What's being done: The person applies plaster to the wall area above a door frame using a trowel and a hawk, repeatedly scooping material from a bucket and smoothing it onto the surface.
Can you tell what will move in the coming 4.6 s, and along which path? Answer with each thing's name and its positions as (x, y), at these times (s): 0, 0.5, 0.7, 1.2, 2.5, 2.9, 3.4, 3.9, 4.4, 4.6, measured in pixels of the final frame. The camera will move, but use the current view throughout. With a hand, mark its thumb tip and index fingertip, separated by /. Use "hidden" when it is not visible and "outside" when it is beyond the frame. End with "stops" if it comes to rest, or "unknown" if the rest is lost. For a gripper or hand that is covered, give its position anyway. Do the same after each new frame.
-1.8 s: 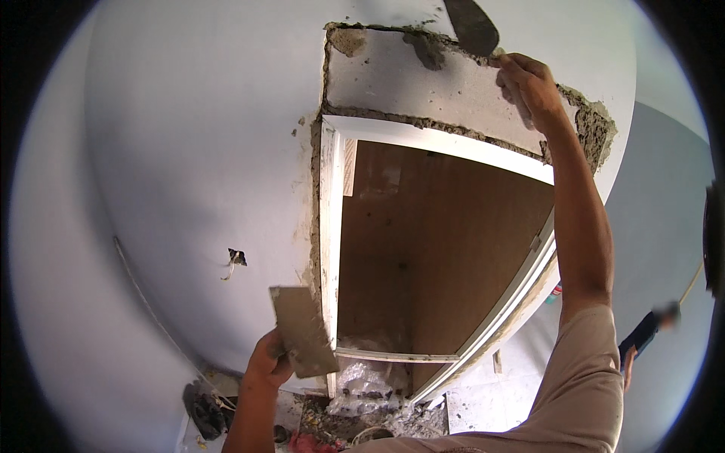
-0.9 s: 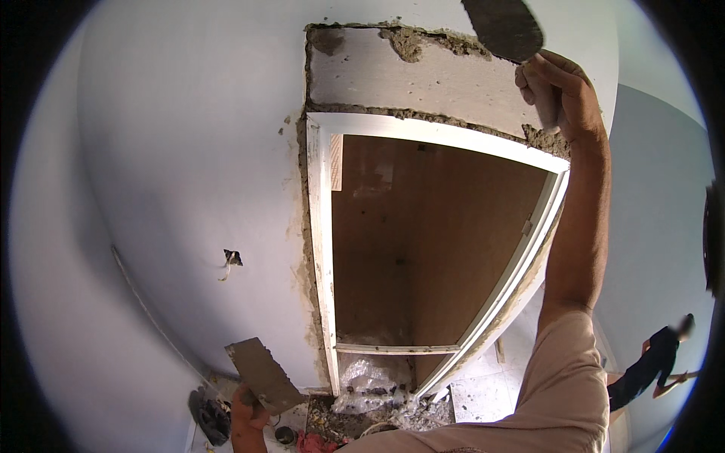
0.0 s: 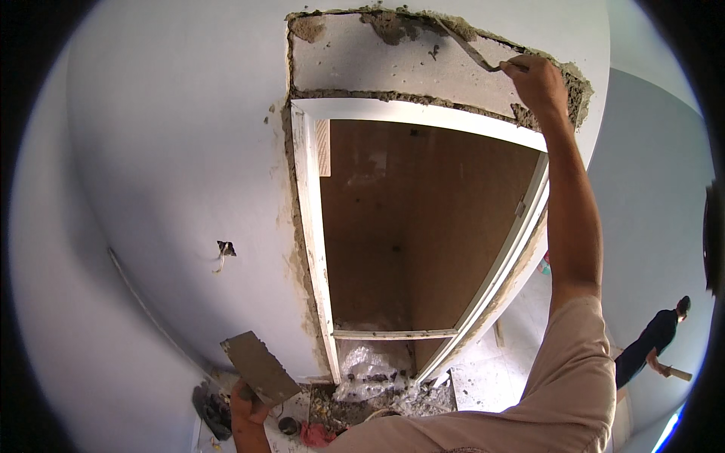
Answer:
pointed masonry trowel: (473, 53) (419, 66) (370, 107) (395, 108) (483, 189) (421, 387) (409, 431) (396, 429) (388, 434) (392, 434)
rectangular plaster hawk (float): (259, 369) (274, 362) (277, 366) (273, 371) (336, 363) (348, 377) (359, 406) (336, 436) stops
left hand: (244, 374)/(256, 363) (258, 369)/(270, 356) (259, 373)/(271, 359) (258, 374)/(269, 362) (314, 356)/(322, 348) (351, 382)/(345, 371) (359, 409)/(352, 406) (334, 436)/(331, 430) stops
right hand: (503, 64)/(511, 63) (448, 78)/(453, 87) (400, 106)/(410, 110) (424, 115)/(433, 120) (482, 226)/(478, 229) (423, 413)/(428, 410) (411, 440)/(412, 444) (395, 437)/(397, 436) (388, 440)/(390, 443) (392, 441)/(395, 443)

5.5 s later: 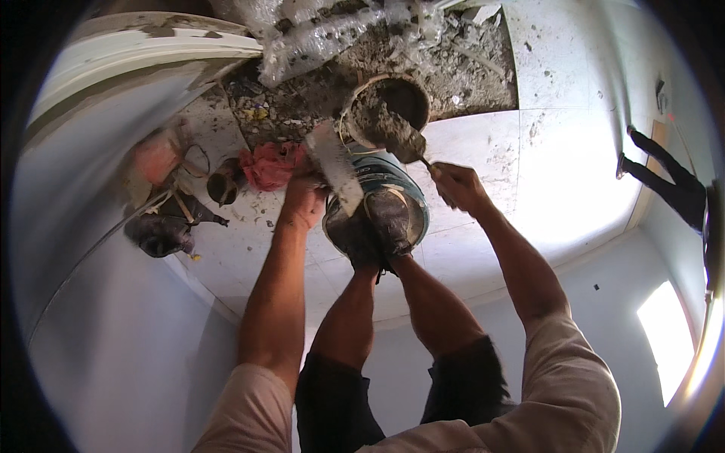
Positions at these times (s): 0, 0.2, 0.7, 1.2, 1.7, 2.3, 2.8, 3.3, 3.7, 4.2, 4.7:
pointed masonry trowel: (406, 143) (446, 186) hidden hidden hidden hidden hidden hidden hidden hidden hidden
rectangular plaster hawk (float): (333, 169) (369, 168) hidden hidden hidden hidden hidden hidden hidden hidden hidden
left hand: (326, 171)/(320, 143) (356, 186)/(349, 143) unknown
right hand: (435, 172)/(433, 182) (483, 258)/(479, 241) unknown

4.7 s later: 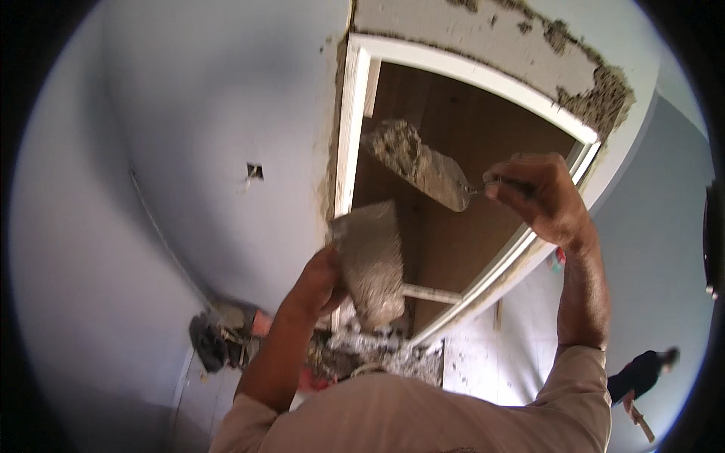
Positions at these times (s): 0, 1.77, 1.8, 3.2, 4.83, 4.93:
pointed masonry trowel: (439, 180) outside outside outside hidden (491, 18)
rectangular plaster hawk (float): (369, 263) (238, 412) (237, 413) (249, 415) (223, 408) (229, 403)
left hand: (353, 257)/(365, 238) (254, 427)/(250, 419) (255, 428)/(251, 420) (242, 410)/(245, 404) (220, 412)/(224, 405) (223, 406)/(227, 398)
right hand: (497, 190)/(494, 180) (493, 0)/(503, 14) outside/(502, 12) outside/(493, 2) (505, 47)/(509, 55) (510, 28)/(514, 40)

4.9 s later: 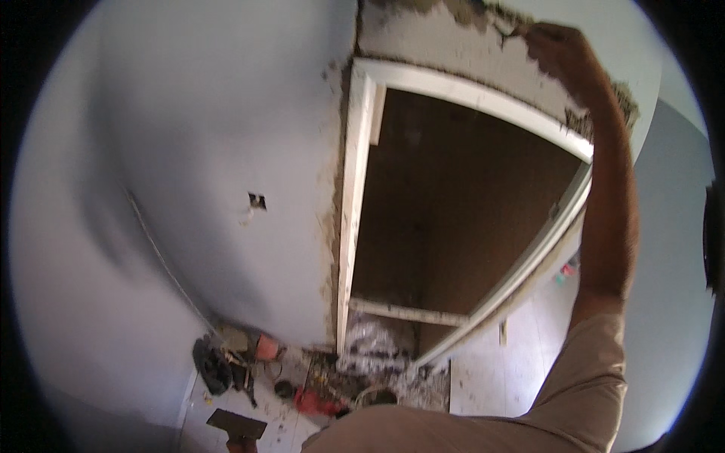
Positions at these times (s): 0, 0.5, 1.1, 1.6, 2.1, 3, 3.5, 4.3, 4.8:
pointed masonry trowel: (498, 20) outside outside outside (367, 160) (401, 392) (385, 389) (381, 393) (377, 393)
rectangular plaster hawk (float): (237, 425) (243, 419) (247, 416) (243, 413) (261, 400) (305, 406) (324, 409) (312, 400) (327, 403)
left hand: (232, 429)/(235, 420) (237, 426)/(238, 414) (246, 433)/(241, 411) (239, 420)/(240, 412) (250, 407)/(255, 398) (298, 403)/(306, 401) (317, 409)/(322, 409) (310, 399)/(312, 401) (324, 400)/(325, 401)
right hand: (520, 31)/(523, 44) outside outside/(441, 4) outside (385, 163)/(384, 170) (399, 404)/(401, 408) (387, 395)/(391, 396) (377, 399)/(378, 400) (384, 402)/(384, 403)

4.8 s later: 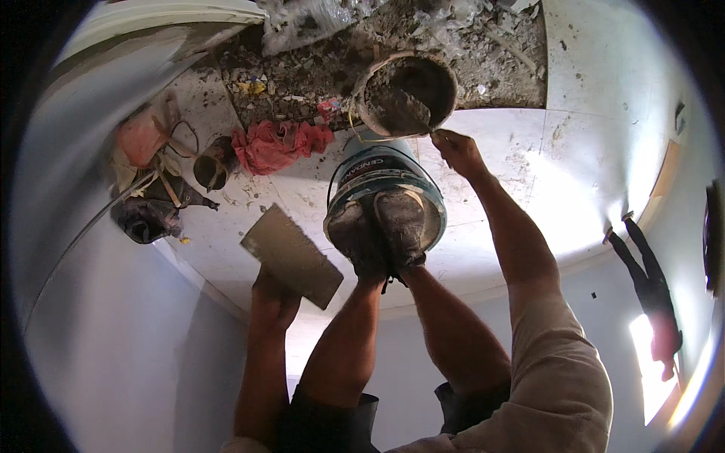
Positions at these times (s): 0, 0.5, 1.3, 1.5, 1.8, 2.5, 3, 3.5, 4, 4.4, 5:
pointed masonry trowel: (410, 113) outside hidden hidden hidden hidden hidden hidden hidden hidden hidden
rectangular plaster hawk (float): (291, 256) (324, 436) hidden hidden hidden hidden hidden hidden hidden hidden hidden
left hand: (278, 264)/(285, 243) outside/(274, 359) unknown
right hand: (435, 141)/(433, 136) outside unknown

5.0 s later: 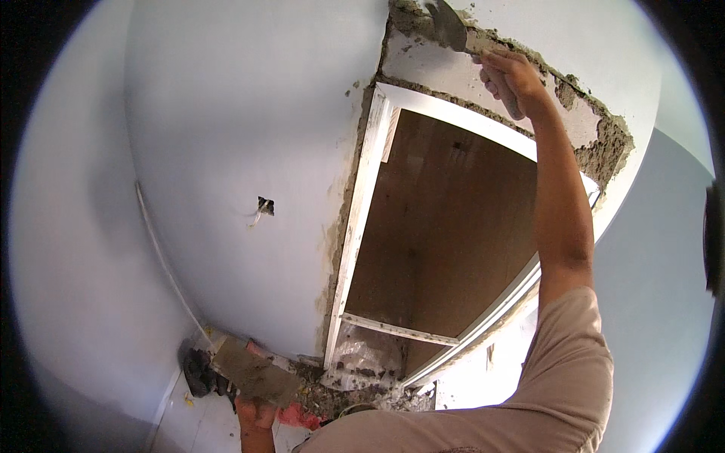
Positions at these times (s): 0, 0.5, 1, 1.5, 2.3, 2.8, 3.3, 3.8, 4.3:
pointed masonry trowel: (452, 32) (478, 47) (539, 35) (428, 214) (373, 336) (550, 134) (515, 15) (513, 46) (565, 29)
rectangular plaster hawk (float): (256, 373) (266, 370) (268, 367) (300, 347) (326, 326) (290, 350) (262, 379) (260, 378) (261, 370)
left hand: (245, 382)/(253, 365) (256, 380)/(261, 359) (256, 375)/(264, 358) (283, 347)/(296, 337) (319, 331)/(322, 313) (274, 358)/(283, 342) (251, 390)/(259, 373) (250, 388)/(256, 369) (247, 381)/(256, 361)
right hand: (495, 51)/(484, 58) (494, 62)/(496, 72) (558, 64)/(542, 78) (467, 225)/(465, 220) (422, 343)/(416, 331) (611, 188)/(584, 167) (547, 39)/(542, 49) (538, 61)/(536, 66) (594, 61)/(577, 70)

